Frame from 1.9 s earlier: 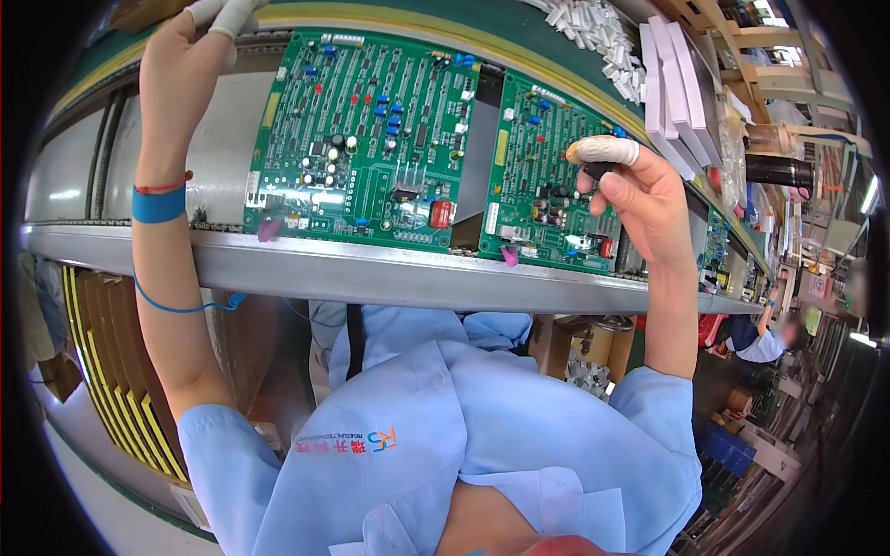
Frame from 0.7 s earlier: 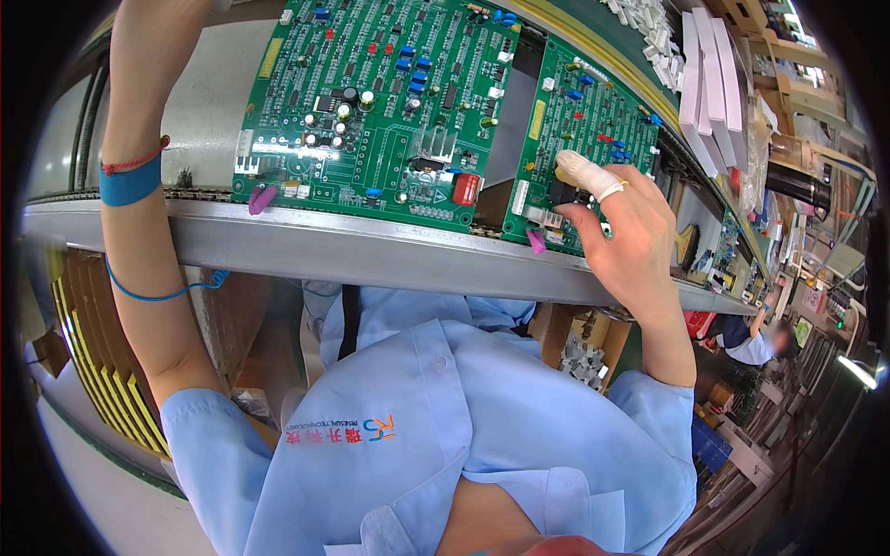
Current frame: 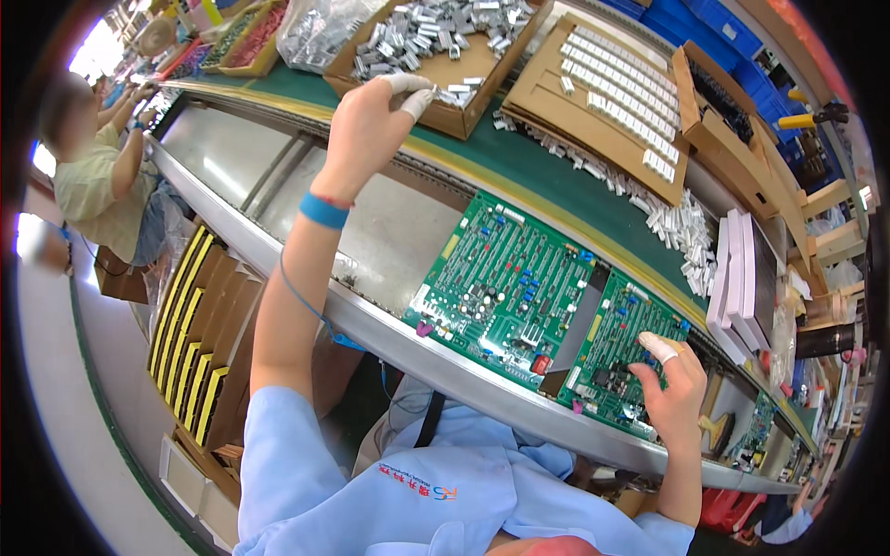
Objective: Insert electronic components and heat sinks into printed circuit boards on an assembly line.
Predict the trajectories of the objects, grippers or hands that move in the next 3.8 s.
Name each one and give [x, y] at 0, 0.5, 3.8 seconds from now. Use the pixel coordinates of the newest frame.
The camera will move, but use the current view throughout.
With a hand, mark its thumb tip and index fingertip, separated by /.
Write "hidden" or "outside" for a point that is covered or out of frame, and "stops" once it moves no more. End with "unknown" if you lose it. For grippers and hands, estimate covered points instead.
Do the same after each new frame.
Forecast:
left hand: [427, 94]/[426, 85] [434, 51]/[436, 53] [587, 151]/[576, 140]
right hand: [635, 367]/[648, 340] [736, 351]/[750, 331] [773, 338]/[774, 331]

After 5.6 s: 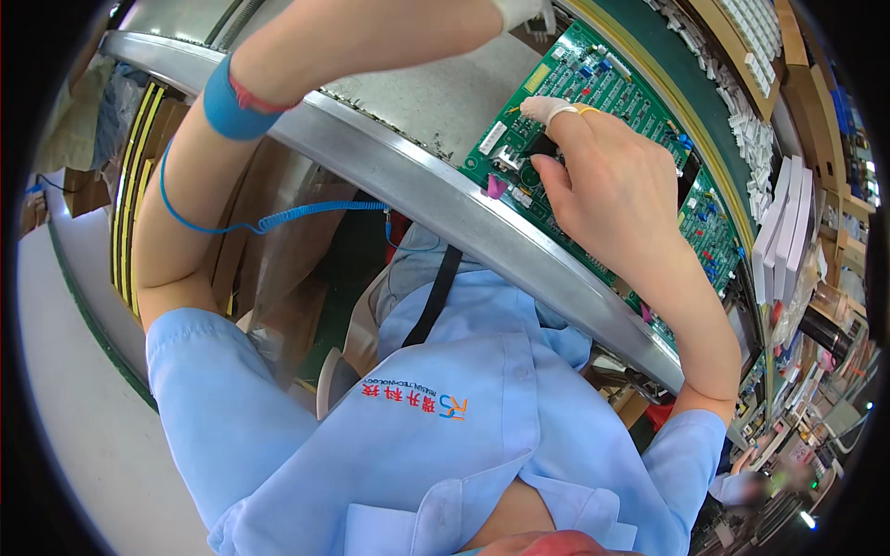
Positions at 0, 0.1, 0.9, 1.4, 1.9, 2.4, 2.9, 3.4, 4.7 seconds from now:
small silver heat sink: [542, 19] [540, 33] [522, 140] [529, 147] [535, 153] stops
left hand: outside [518, 20]/outside [512, 136]/[582, 125] [492, 148]/[554, 137] outside outside unknown

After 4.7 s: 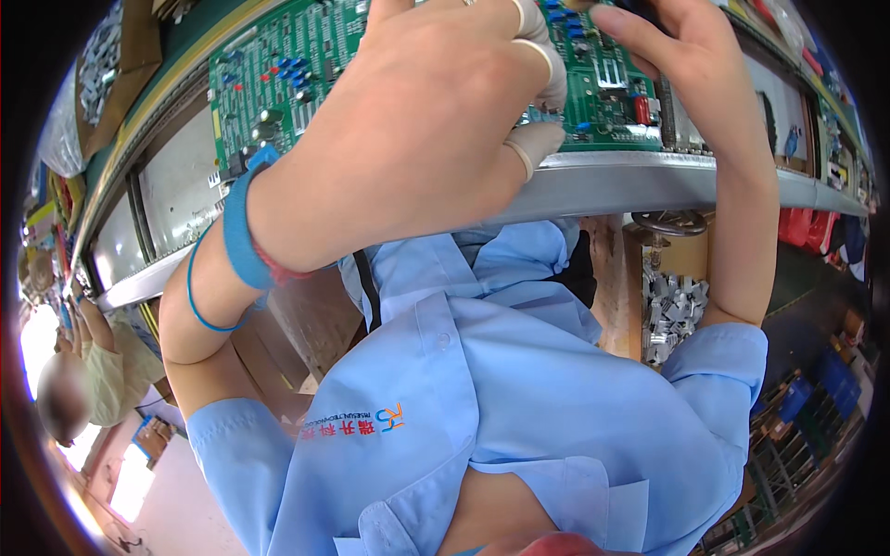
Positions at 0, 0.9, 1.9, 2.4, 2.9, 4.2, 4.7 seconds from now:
black cylindrical capacitor: hidden outside [465, 30] [249, 184] [254, 180] [262, 170] [262, 170]
white ceramic resistor: hidden hidden hidden hidden hidden [316, 140] [280, 147]
right hand: [590, 11]/outside outside [474, 19]/[450, 2] [269, 175]/[259, 156] [271, 174]/[260, 159] [586, 125]/[580, 94] [576, 141]/[569, 113]

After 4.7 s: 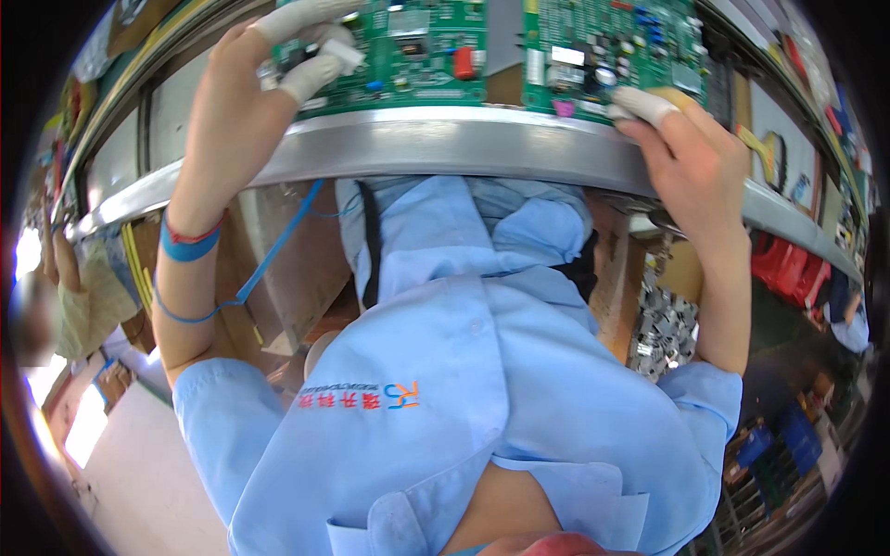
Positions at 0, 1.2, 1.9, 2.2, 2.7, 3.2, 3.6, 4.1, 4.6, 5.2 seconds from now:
white ceramic resistor: [620, 111] hidden hidden [643, 121] stops
white ceramic resistor: [342, 56] hidden hidden [345, 93] [345, 93] [345, 93] [345, 93] hidden hidden hidden
finned heat sink with transistor: hidden hidden hidden hidden hidden [760, 280] [758, 193] [674, 99] [647, 98] [650, 98]
yellow transformer: hidden hidden hidden hidden [135, 272] [99, 173] [294, 17] outside [469, 20] [531, 41]
left hand: [321, 68]/[333, 11] [311, 85]/[329, 13] [147, 273]/[142, 265] [146, 258]/[142, 251] [133, 269]/[128, 262] [77, 193]/[85, 159] outside [469, 24]/outside [498, 77]/outside [546, 113]/outside
right hand: [631, 127]/[631, 100] [792, 223]/[799, 207] [678, 294]/[677, 293] [682, 291]/[688, 294] [660, 279]/[670, 283] [754, 286]/[756, 262] [779, 221]/[753, 158] [680, 119]/[684, 75] [670, 119]/[670, 87] [672, 121]/[672, 81]

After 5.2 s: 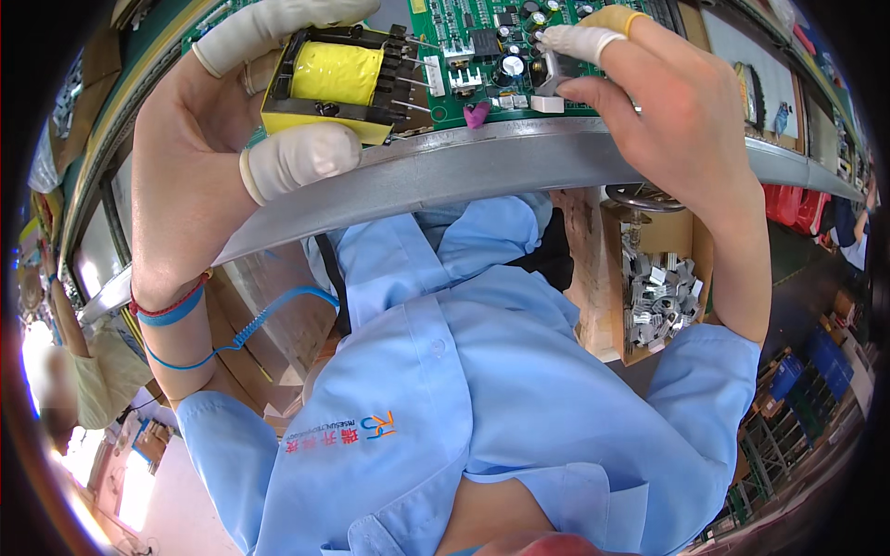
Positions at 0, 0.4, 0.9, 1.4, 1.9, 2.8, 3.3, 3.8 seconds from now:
finned heat sink with transistor: hidden hidden hidden hidden hidden hidden [675, 268] [756, 265]
yellow transformer: [341, 82] [358, 81] [567, 22] [614, 38] [615, 40] [628, 58] [639, 58] [649, 59]
left hand: [354, 182]/[321, 8] [348, 178]/[333, 9] [611, 68]/outside [614, 56]/outside [637, 65]/outside [623, 78]/[609, 17] [617, 63]/[601, 55] [507, 15]/outside
right hand: [590, 90]/[576, 39] [592, 100]/[577, 53] [790, 201]/[811, 181] [707, 259]/[716, 257] [770, 216]/[777, 207] [674, 270]/[686, 261] [679, 277]/[685, 266] [748, 249]/[750, 235]

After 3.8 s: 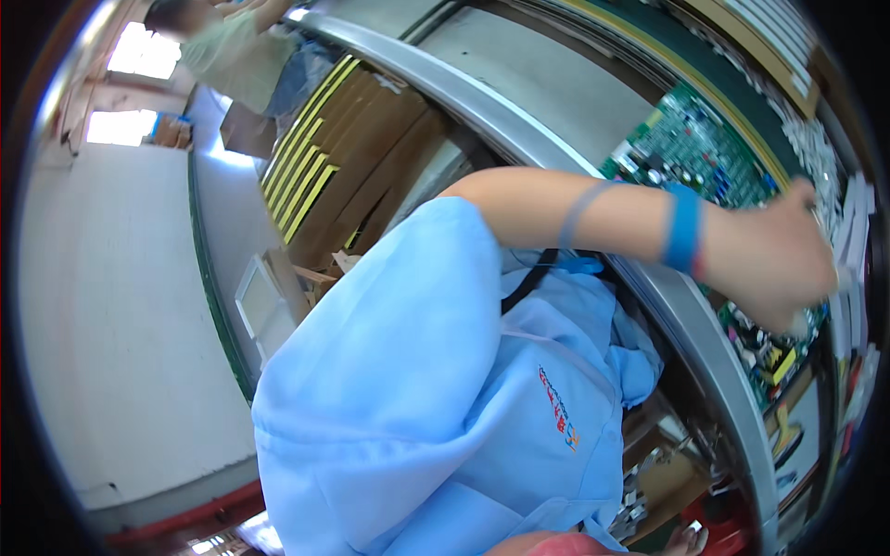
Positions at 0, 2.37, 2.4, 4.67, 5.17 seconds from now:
finned heat sink with transistor: [694, 534] [674, 202] [673, 202] hidden hidden
yellow transformer: hidden [475, 113] [476, 115] [718, 220] [711, 233]
left hand: [777, 301]/[795, 270] [449, 76]/[485, 74] [449, 76]/[485, 77] [683, 212]/[767, 189] [694, 196]/[749, 189]
right hand: [700, 520]/[707, 514] [682, 226]/[687, 193] [682, 226]/[687, 192] unknown

